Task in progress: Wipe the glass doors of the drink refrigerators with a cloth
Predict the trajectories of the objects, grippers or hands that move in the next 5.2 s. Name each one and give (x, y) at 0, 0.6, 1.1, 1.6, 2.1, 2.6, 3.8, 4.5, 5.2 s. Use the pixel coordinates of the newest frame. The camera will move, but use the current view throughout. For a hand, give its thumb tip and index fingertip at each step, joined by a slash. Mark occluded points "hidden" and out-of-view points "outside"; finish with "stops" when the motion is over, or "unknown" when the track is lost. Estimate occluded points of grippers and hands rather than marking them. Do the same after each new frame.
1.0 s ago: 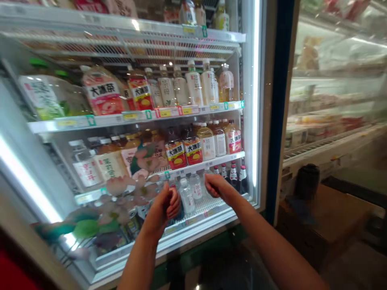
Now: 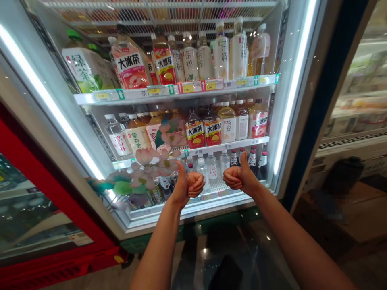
dark gray cleaning cloth: (227, 274) (227, 274) (204, 266) (95, 210) (109, 194) (79, 196) (101, 265) (112, 244) (141, 244)
left hand: (179, 160)/(192, 187) (187, 220)/(202, 244) (162, 225)/(176, 239) (103, 194)/(115, 195) (78, 219)/(85, 211) (85, 224)/(71, 211) (108, 270)/(97, 255) (116, 264)/(105, 252) (133, 248)/(130, 232)
right hand: (242, 152)/(238, 180) (225, 273)/(224, 264) (218, 268)/(213, 262) (157, 194)/(146, 186) (146, 189)/(131, 182) (123, 194)/(101, 189) (129, 260)/(122, 259) (145, 242)/(132, 242) (165, 240)/(153, 241)

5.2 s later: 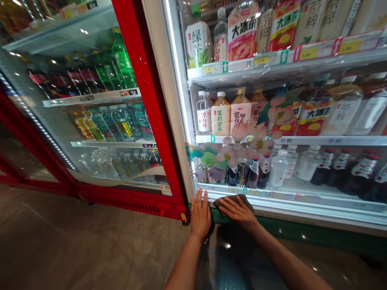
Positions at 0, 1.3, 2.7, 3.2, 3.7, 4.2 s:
dark gray cleaning cloth: (233, 205) (274, 210) (347, 201) (367, 213) outside outside
left hand: (204, 206)/(206, 191) (240, 209)/(255, 197) (282, 211)/(302, 204) (294, 213)/(319, 207) (289, 206)/(311, 199) (290, 205)/(314, 195)
right hand: (230, 212)/(220, 207) (276, 218)/(265, 215) (326, 211)/(353, 202) (352, 207)/outside (374, 204)/outside outside

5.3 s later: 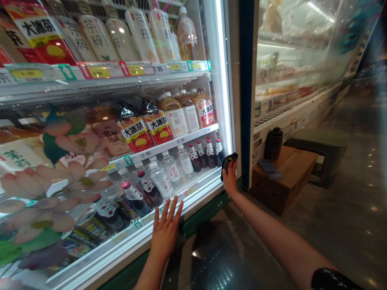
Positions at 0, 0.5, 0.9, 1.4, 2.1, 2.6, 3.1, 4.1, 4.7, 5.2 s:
dark gray cleaning cloth: (229, 164) (217, 164) (210, 170) (201, 177) (192, 198) (176, 213) (167, 219) (135, 240) (95, 245) (57, 266)
left hand: (176, 222)/(183, 203) (171, 223)/(179, 203) (170, 224)/(178, 203) (167, 227)/(175, 206) (151, 243)/(159, 219) (122, 266)/(128, 236) (99, 283)/(110, 248) outside/(72, 278) outside outside
right hand: (222, 172)/(229, 161) (212, 178)/(217, 165) (205, 184)/(204, 171) (200, 190)/(192, 180) (194, 205)/(180, 204) (181, 216)/(162, 222) (172, 224)/(152, 231) (135, 247)/(113, 256) (106, 256)/(68, 274) (69, 281)/outside

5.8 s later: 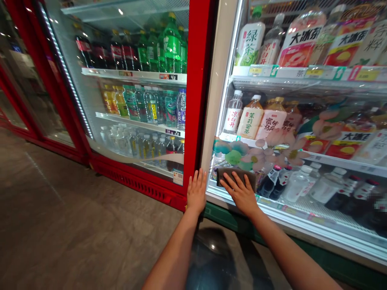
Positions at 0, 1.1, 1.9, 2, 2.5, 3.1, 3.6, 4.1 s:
dark gray cleaning cloth: (236, 179) (214, 172) (218, 158) (223, 158) (228, 167) (232, 181) (247, 182) (266, 180)
left hand: (200, 190)/(205, 172) (194, 183)/(196, 167) (197, 177)/(195, 161) (197, 177)/(195, 160) (198, 175)/(197, 159) (208, 178)/(211, 162) (219, 178)/(226, 163) (228, 179)/(239, 165)
right hand: (231, 192)/(220, 183) (210, 185)/(200, 178) (213, 171)/(203, 161) (217, 171)/(207, 160) (221, 177)/(210, 167) (227, 190)/(220, 184) (245, 193)/(234, 182) (260, 193)/(251, 181)

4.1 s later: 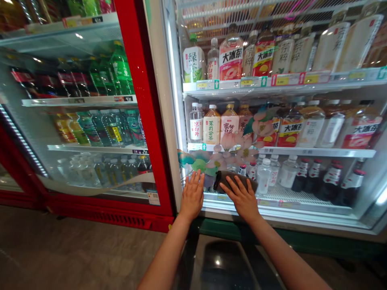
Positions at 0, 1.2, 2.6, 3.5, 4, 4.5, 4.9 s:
dark gray cleaning cloth: (235, 183) (261, 184) (311, 188) (336, 197) (350, 191) (374, 193) (381, 200)
right hand: (233, 197)/(221, 187) (257, 194)/(247, 186) (304, 203)/(295, 186) (329, 210)/(334, 190) (338, 207)/(356, 190) (355, 203)/(386, 192) (368, 206)/outside

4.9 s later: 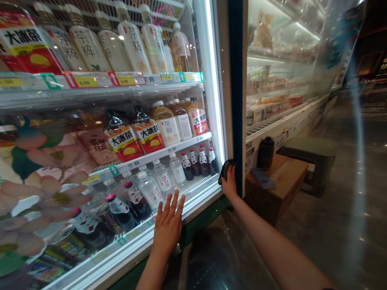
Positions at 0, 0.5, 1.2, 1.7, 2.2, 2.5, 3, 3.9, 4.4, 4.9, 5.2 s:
dark gray cleaning cloth: (226, 171) (228, 177) (223, 157) (222, 160) (218, 159) (208, 165) (203, 163) (180, 175) (169, 178) (152, 189) (133, 215)
left hand: (178, 215)/(184, 196) (180, 214)/(184, 196) (172, 210)/(175, 192) (165, 211)/(165, 192) (158, 213)/(158, 193) (150, 215)/(154, 194) (142, 223)/(143, 199) (119, 234)/(114, 210) (91, 253)/(90, 224) (71, 266)/(62, 237) (50, 283)/(40, 252)
right hand: (224, 178)/(233, 164) (225, 176)/(235, 163) (219, 163)/(226, 152) (217, 164)/(223, 153) (210, 167)/(216, 154) (203, 173)/(204, 160) (197, 175)/(195, 160) (177, 188)/(168, 174) (165, 194)/(154, 179) (150, 207)/(131, 195) (137, 227)/(102, 228)

